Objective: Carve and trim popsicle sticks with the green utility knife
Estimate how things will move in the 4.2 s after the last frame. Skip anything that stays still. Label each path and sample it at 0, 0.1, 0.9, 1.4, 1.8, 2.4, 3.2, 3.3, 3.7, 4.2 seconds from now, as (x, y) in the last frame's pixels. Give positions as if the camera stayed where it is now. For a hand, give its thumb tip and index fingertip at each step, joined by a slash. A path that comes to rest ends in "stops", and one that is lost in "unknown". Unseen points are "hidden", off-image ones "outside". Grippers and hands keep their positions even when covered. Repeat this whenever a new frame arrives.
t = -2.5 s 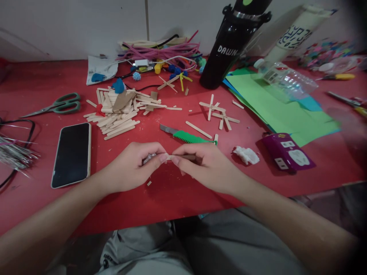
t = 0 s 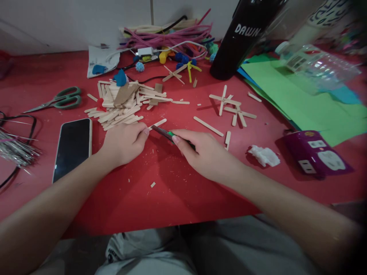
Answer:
right hand: (174, 138)/(172, 150) (175, 139)/(166, 143) (174, 140)/(164, 133) (178, 145)/(160, 128) stops

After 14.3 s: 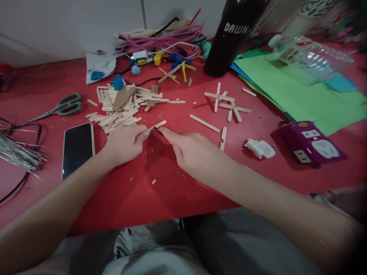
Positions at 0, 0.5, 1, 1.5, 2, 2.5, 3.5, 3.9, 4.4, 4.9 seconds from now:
green utility knife: (162, 134) (163, 134) (161, 135) (161, 134) (173, 136) (175, 137) (168, 138) (169, 137) (174, 135) (163, 135)
right hand: (179, 146)/(160, 130) (178, 146)/(161, 130) (182, 150)/(163, 130) (177, 147)/(162, 131) (176, 138)/(161, 129) (179, 136)/(165, 127) (181, 148)/(165, 130) (177, 145)/(161, 129) (179, 135)/(161, 127) (179, 149)/(163, 130)

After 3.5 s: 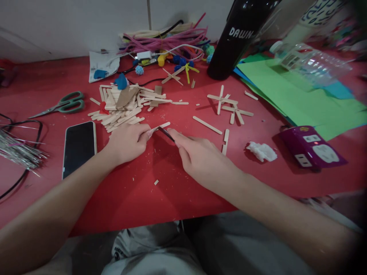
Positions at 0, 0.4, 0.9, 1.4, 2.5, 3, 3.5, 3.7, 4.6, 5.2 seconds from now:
right hand: (184, 149)/(168, 131) (180, 145)/(164, 130) (182, 136)/(164, 127) (182, 149)/(166, 131) (182, 149)/(167, 131) (184, 151)/(167, 131) (184, 152)/(167, 131) (184, 151)/(167, 132) (181, 150)/(167, 131) (184, 152)/(167, 131)

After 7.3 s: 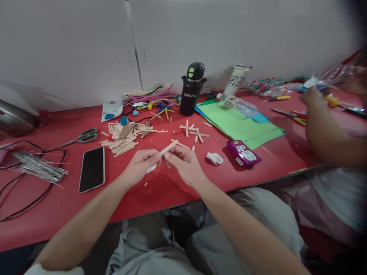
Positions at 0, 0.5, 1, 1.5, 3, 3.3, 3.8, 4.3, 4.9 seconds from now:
wooden popsicle stick: (167, 148) (167, 147) (169, 146) (169, 146) (163, 149) (164, 150) (165, 153) (164, 155) (161, 144)
left hand: (163, 155)/(156, 166) (161, 154)/(154, 164) (164, 152)/(161, 165) (164, 153)/(163, 163) (157, 152)/(153, 161) (161, 155)/(157, 164) (161, 159)/(158, 166) (162, 159)/(156, 167) (153, 145)/(154, 156)
right hand: (164, 155)/(164, 158) (165, 152)/(163, 154) (167, 151)/(168, 158) (166, 151)/(167, 155) (171, 152)/(168, 153) (169, 155)/(168, 156) (170, 154)/(169, 158) (169, 155)/(169, 159) (170, 156)/(172, 154)

